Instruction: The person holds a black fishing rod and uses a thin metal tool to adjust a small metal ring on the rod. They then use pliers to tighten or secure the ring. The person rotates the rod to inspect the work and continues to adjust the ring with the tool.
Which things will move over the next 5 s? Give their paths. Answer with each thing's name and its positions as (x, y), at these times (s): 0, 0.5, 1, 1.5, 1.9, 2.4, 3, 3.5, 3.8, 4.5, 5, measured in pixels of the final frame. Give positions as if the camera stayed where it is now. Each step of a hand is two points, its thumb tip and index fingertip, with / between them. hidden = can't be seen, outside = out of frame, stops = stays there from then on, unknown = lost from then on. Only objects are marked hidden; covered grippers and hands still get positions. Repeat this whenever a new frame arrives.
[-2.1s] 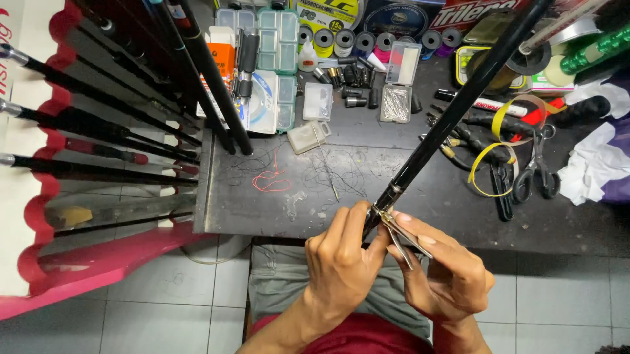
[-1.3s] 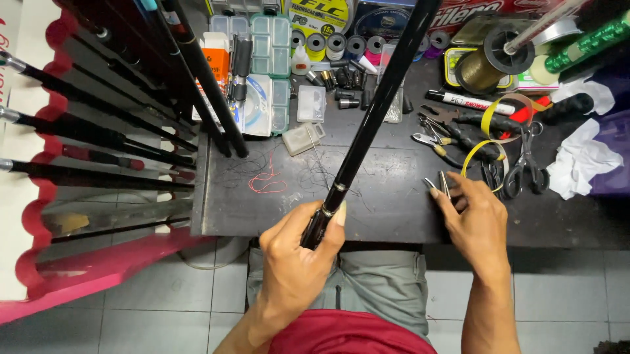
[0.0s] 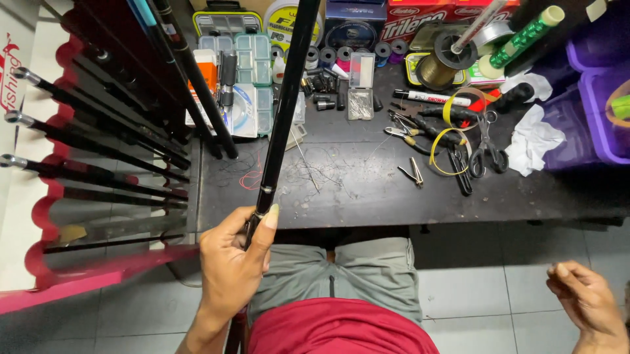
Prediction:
black fishing rod with metal reel seat: (282, 123) (299, 113) (316, 112) (356, 111) (390, 111) (381, 108) (367, 111) (377, 112) (382, 115) (389, 105) (379, 105)
left hand: (275, 215)/(276, 222) (288, 203)/(285, 221) (300, 197)/(296, 215) (331, 194)/(323, 212) (355, 196)/(344, 213) (356, 187)/(347, 201) (357, 194)/(329, 194) (361, 198)/(363, 191) (371, 210)/(343, 205) (366, 202)/(348, 194) (344, 191)/(351, 180)
right hand: (561, 268)/(554, 274) (612, 305)/(619, 332) unknown

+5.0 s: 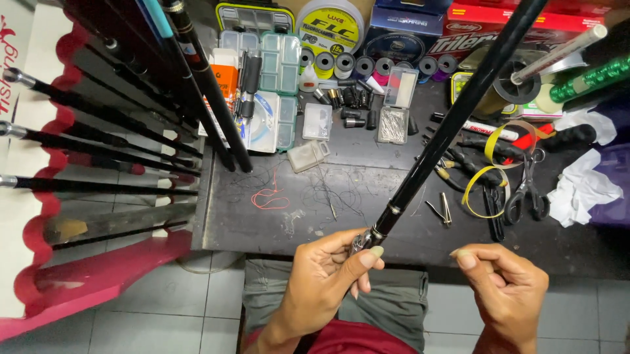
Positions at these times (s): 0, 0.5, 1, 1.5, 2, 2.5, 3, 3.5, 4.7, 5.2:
black fishing rod with metal reel seat: (429, 157) (442, 158) (451, 149) (448, 152) (438, 158) (440, 161) (450, 163) (448, 161) (450, 162) (438, 161)
left hand: (375, 255)/(381, 235) (398, 264)/(368, 245) (408, 253)/(375, 233) (396, 249)/(392, 237) (394, 252)/(384, 242) (404, 270)/(379, 250) (400, 264)/(386, 243) (400, 262)/(380, 238) (392, 255)/(395, 254) (384, 249)/(386, 251)
right hand: (463, 254)/(457, 255) (468, 258)/(463, 259) (493, 251)/(487, 251) (486, 252)/(481, 251) (482, 256)/(476, 256) (475, 258)/(469, 256) (469, 255)/(465, 256) (473, 256)/(468, 256) (472, 256)/(468, 254) (480, 256)/(475, 256)

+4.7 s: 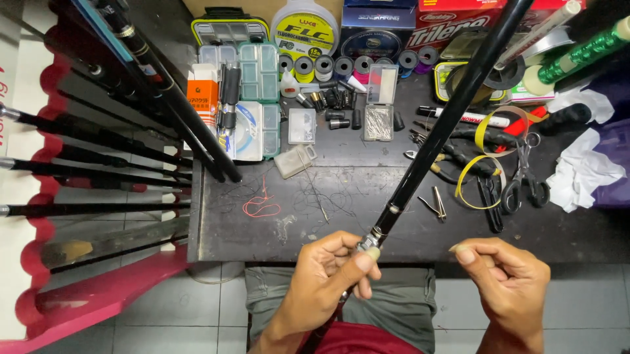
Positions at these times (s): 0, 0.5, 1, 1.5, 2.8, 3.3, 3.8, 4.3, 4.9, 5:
black fishing rod with metal reel seat: (424, 157) (413, 158) (418, 158) (426, 158) (429, 159) (428, 159) (442, 160) (437, 160) (422, 160) (420, 160)
left hand: (372, 256)/(378, 255) (364, 251)/(369, 253) (366, 250)/(383, 254) (376, 263)/(380, 259) (383, 266)/(374, 246) (391, 275)/(377, 257) (382, 268)/(388, 264) (391, 280)/(374, 253) (389, 276)/(362, 251) (385, 278)/(364, 252)
right hand: (461, 251)/(458, 250) (470, 250)/(466, 251) (465, 253)/(462, 250) (460, 254)/(456, 252) (455, 255)/(451, 254) (448, 255)/(444, 257) (443, 256)/(439, 258) (441, 259)/(437, 261) (442, 264)/(440, 266) (447, 262)/(443, 263)

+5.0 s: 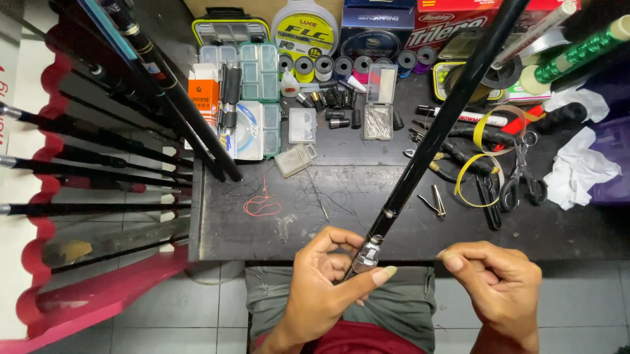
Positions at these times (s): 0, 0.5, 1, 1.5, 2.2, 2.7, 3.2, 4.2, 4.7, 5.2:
black fishing rod with metal reel seat: (421, 157) (426, 158) (433, 158) (442, 159) (447, 160) (434, 160) (443, 160) (442, 160) (437, 161) (449, 163)
left hand: (387, 274)/(365, 248) (384, 267)/(365, 243) (380, 260)/(385, 248) (386, 269)/(384, 253) (395, 276)/(391, 262) (391, 271)/(381, 262) (388, 270)/(396, 262) (383, 273)/(389, 258) (388, 278)/(375, 256) (392, 281)/(375, 254)

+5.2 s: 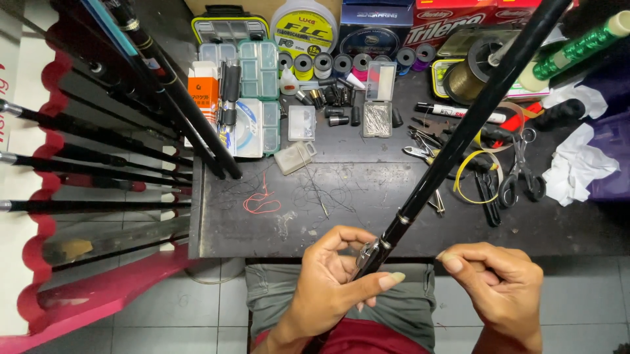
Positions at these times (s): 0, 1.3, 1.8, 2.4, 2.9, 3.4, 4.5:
black fishing rod with metal reel seat: (447, 157) (449, 157) (429, 158) (428, 159) (428, 158) (433, 158) (435, 160)
left hand: (391, 275)/(374, 248) (391, 271)/(383, 251) (372, 263)/(389, 261) (386, 283)/(373, 262) (383, 283)/(376, 248) (383, 282)/(372, 258) (388, 284)/(374, 248)

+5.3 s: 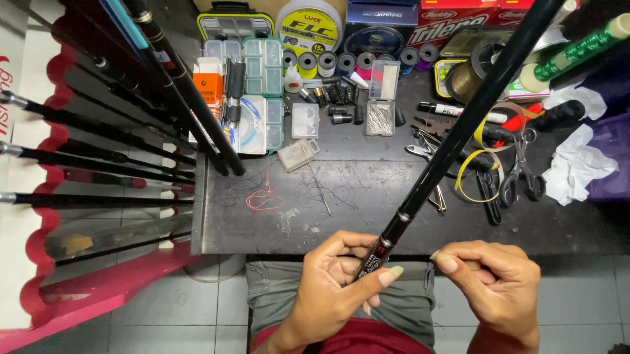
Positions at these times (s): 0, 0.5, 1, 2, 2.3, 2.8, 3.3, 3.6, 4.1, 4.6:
left hand: (393, 275)/(382, 245) (396, 275)/(396, 247) (398, 282)/(388, 230) (394, 274)/(381, 225) (391, 277)/(386, 226) (383, 275)/(387, 226) (390, 281)/(389, 230) (384, 272)/(394, 230) (395, 275)/(384, 240) (393, 269)/(393, 240)
right hand: (441, 257)/(439, 260) (441, 257)/(438, 259) (441, 257)/(441, 257) (438, 261)/(441, 253) (437, 259)/(439, 250) (436, 258)/(439, 249) (435, 259)/(438, 252) (434, 257)/(436, 248) stops

